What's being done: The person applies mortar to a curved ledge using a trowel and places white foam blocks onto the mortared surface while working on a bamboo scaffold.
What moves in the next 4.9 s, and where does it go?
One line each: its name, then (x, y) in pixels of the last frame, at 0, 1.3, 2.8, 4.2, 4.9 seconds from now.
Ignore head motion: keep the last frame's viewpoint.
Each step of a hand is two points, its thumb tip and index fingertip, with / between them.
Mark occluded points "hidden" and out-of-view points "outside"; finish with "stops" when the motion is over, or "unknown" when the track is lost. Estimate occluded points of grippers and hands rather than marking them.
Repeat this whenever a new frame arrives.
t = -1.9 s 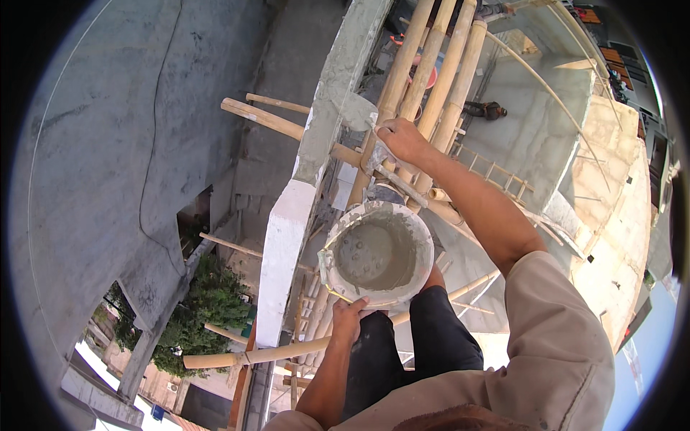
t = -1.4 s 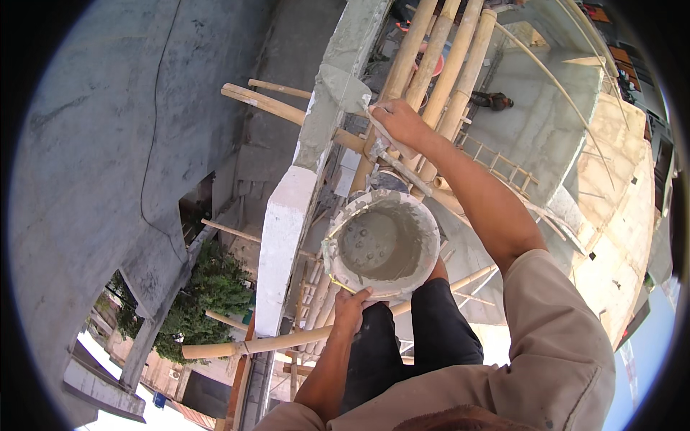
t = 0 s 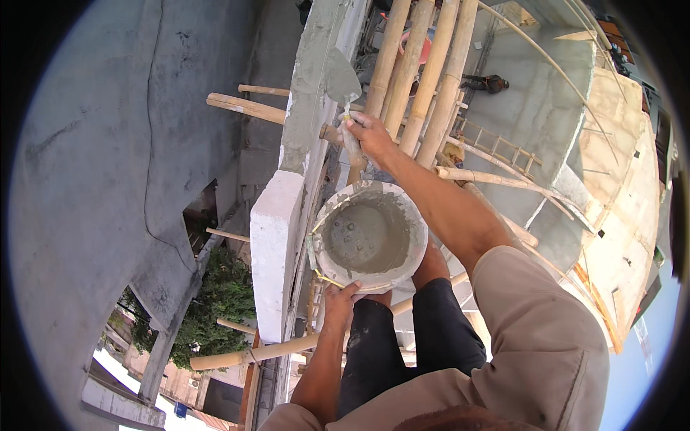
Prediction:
trowel: (345, 95) (360, 229) (321, 179) (368, 209) (349, 140)
left hand: (358, 281)/(354, 270) (365, 263)/(361, 253) (363, 267)/(355, 257) (369, 265)/(365, 255) (369, 266)/(361, 254)
right hand: (346, 121)/(342, 117) (384, 280)/(381, 254) (341, 208)/(348, 204) (388, 250)/(388, 224) (364, 160)/(364, 151)

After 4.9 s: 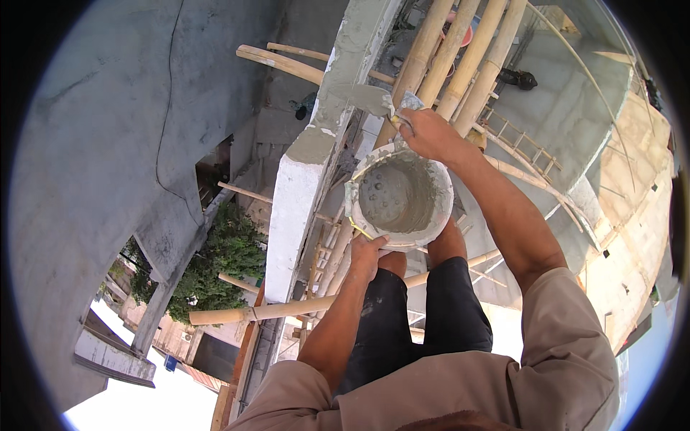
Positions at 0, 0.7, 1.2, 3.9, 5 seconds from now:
white mortar bucket: (400, 197) (428, 162) (483, 68) (480, 79) (480, 79)
trowel: (383, 107) (445, 186) (495, 80) stops
left hand: (388, 237)/(380, 224) (393, 206)/(386, 189) (450, 91)/(447, 88) unknown
right hand: (401, 127)/(402, 118) (470, 207)/(472, 196) (515, 262)/(526, 248) (556, 341)/(574, 320) (589, 202)/(594, 190)

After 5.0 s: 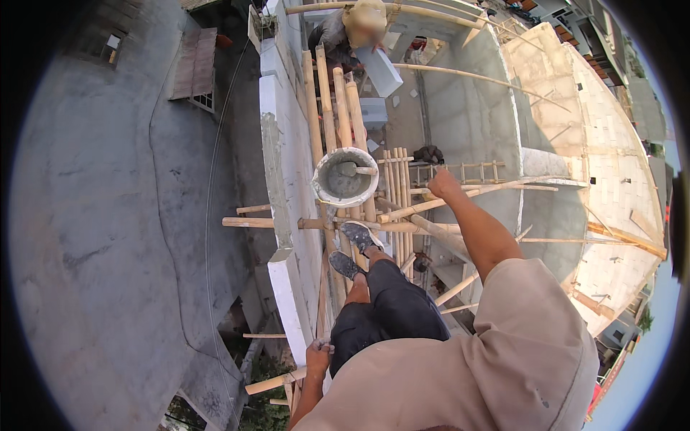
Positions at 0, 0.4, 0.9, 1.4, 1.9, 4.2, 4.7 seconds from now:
white foam block: (379, 70) (379, 70) (379, 70) (369, 85) (363, 106) (270, 192) (278, 205)
left hand: (330, 343)/(332, 339) (347, 335)/(350, 333) (356, 319)/(358, 317) (353, 323)/(354, 322) (349, 299)/(351, 300) (269, 178)/(246, 171) (278, 197)/(254, 193)
right hand: (437, 182)/(441, 172) (413, 107)/(415, 103) (411, 70)/(422, 73) (379, 66)/(409, 73) (378, 97)/(387, 99) (371, 280)/(368, 271) (366, 286)/(361, 275)

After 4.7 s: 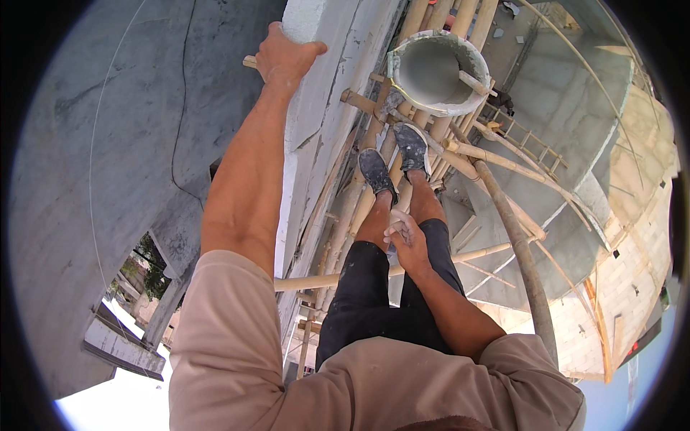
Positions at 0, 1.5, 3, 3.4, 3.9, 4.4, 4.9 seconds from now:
white foam block: (318, 59) (301, 86) (332, 32) (321, 43) (346, 21) (316, 59) (318, 72)
wooden-handled hatchet: (411, 125) hidden outside outside hidden hidden hidden
left hand: (324, 47)/(285, 29) (312, 152)/(270, 130) (323, 145)/(287, 131) (324, 146)/(290, 131) (325, 143)/(289, 129) (314, 146)/(278, 136) (316, 143)/(280, 136)
right hand: (391, 231)/(392, 211) (433, 141)/(434, 130) outside unknown

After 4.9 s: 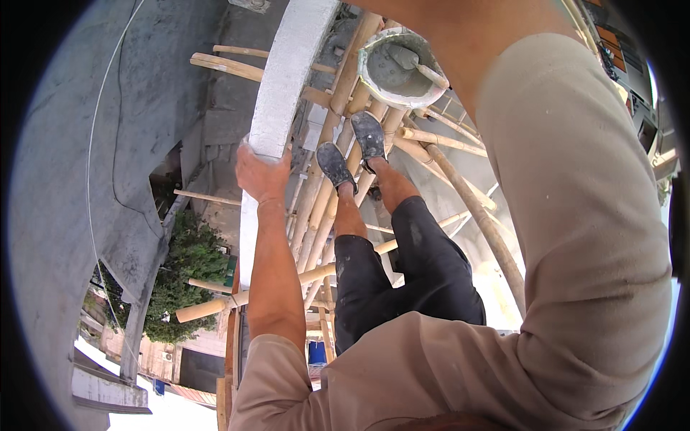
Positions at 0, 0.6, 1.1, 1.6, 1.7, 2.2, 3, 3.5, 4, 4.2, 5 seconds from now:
white foam block: (287, 70) (285, 70) (309, 19) (317, 14) (319, 16) (336, 11) (309, 29) (303, 40) (301, 26) (307, 15) (303, 13)
wooden-handled hatchet: hidden hidden (311, 29) hidden hidden outside outside (317, 91) (318, 119) (376, 149) (359, 125)
left hand: (288, 145)/(248, 142) (287, 146)/(247, 140) (286, 148)/(244, 138) (293, 147)/(254, 138) (291, 147)/(252, 140) (298, 145)/(262, 139) (290, 144)/(254, 134) (292, 144)/(256, 134) (285, 143)/(249, 134) (286, 142)/(244, 130) (336, 234)/(335, 227)
right hand: outside outside (354, 59)/(357, 51) outside outside outside (376, 27)/(384, 18) (339, 116)/(353, 103) (339, 145)/(353, 136) (389, 176)/(399, 168) (378, 124)/(380, 113)

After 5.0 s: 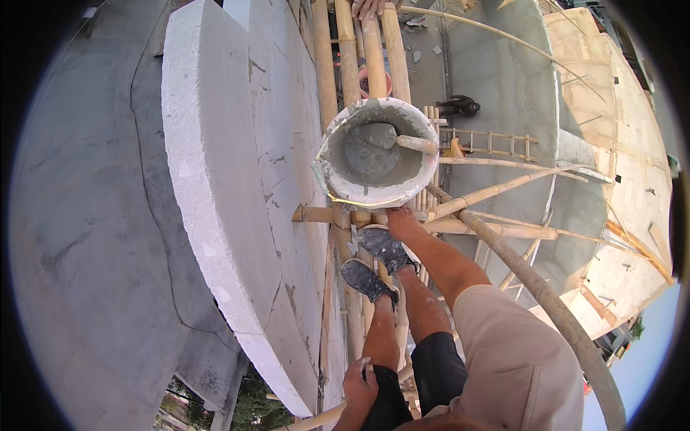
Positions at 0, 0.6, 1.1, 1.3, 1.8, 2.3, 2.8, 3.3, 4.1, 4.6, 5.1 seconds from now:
white mortar bucket: (378, 153) (365, 150) (390, 274) (401, 388) hidden outside outside outside outside outside outside
trowel: (397, 139) (381, 133) (408, 234) (381, 322) (320, 413) (412, 422) (362, 423) (304, 423) outside outside outside
wooden-handled hatchet: (369, 228) (384, 209) hidden hidden hidden hidden hidden hidden hidden hidden hidden
left hand: (369, 367)/(366, 359) (368, 193)/(364, 195) (375, 298)/(367, 284) (365, 377)/(355, 358) outside outside outside outside outside outside outside
right hand: (387, 220)/(384, 206) (399, 146)/(403, 143) (436, 239)/(435, 227) (430, 342)/(425, 322) (465, 425)/(462, 392) outside/(431, 406) outside/(359, 411) outside/(323, 419) outside outside outside

